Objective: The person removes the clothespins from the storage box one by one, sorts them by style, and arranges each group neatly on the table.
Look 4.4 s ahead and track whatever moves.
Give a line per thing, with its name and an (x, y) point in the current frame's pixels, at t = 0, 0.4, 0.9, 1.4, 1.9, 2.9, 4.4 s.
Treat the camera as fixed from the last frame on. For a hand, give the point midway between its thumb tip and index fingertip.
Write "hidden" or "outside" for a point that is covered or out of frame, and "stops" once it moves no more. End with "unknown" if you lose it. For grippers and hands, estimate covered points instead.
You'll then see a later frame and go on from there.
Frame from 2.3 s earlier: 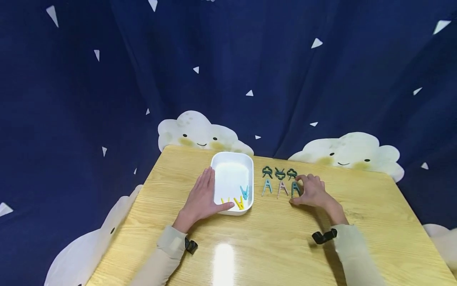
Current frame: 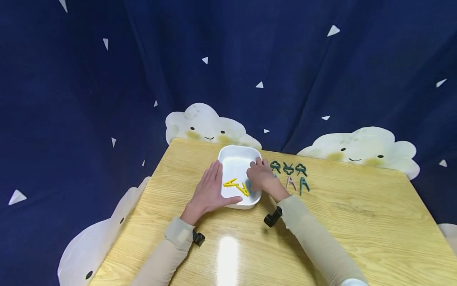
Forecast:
bright blue clothespin: (248, 185) (236, 185) (240, 186) (241, 186) (241, 186) (250, 186) (277, 193)
right hand: (255, 184) (242, 187) (246, 193) (240, 188) (240, 189) (249, 187) (277, 195)

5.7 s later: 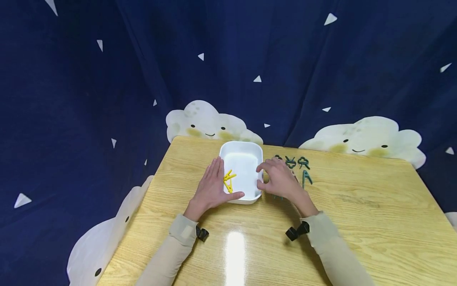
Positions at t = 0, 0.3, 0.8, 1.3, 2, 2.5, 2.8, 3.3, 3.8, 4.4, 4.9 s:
yellow clothespin: (229, 187) (229, 187) (229, 187) (230, 186) (237, 184) (236, 184) (237, 184) (236, 184) (237, 182) (243, 180) (254, 180)
right hand: (259, 178) (241, 183) (234, 186) (239, 187) (238, 183) (239, 184) (239, 186) (239, 185) (237, 183) (243, 182) (254, 182)

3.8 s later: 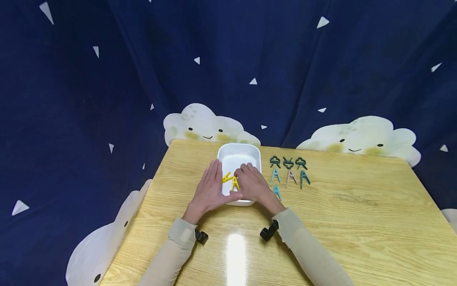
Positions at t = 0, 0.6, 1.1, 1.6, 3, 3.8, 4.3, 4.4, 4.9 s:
yellow clothespin: (235, 184) (241, 181) (252, 182) (263, 184) (293, 192) stops
right hand: (236, 184) (241, 183) (252, 184) (263, 186) (293, 194) (293, 194) (285, 189) (282, 187) (262, 180)

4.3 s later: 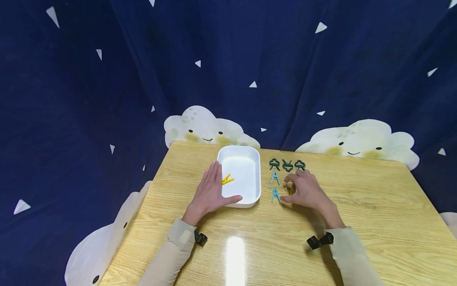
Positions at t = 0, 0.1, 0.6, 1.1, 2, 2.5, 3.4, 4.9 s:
right hand: (285, 191) (281, 189) (261, 182) (242, 183) (234, 184) (238, 189) (231, 184) (234, 189)

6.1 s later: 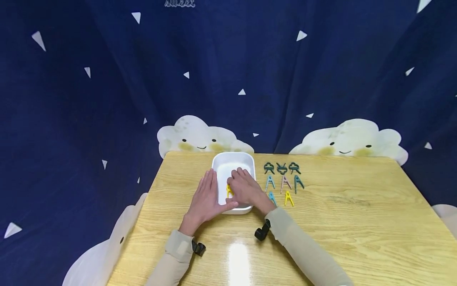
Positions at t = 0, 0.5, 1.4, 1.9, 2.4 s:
yellow clothespin: (230, 191) (236, 186) (249, 187) (258, 187) (274, 188)
right hand: (231, 193) (235, 188) (249, 188) (256, 188) (273, 189)

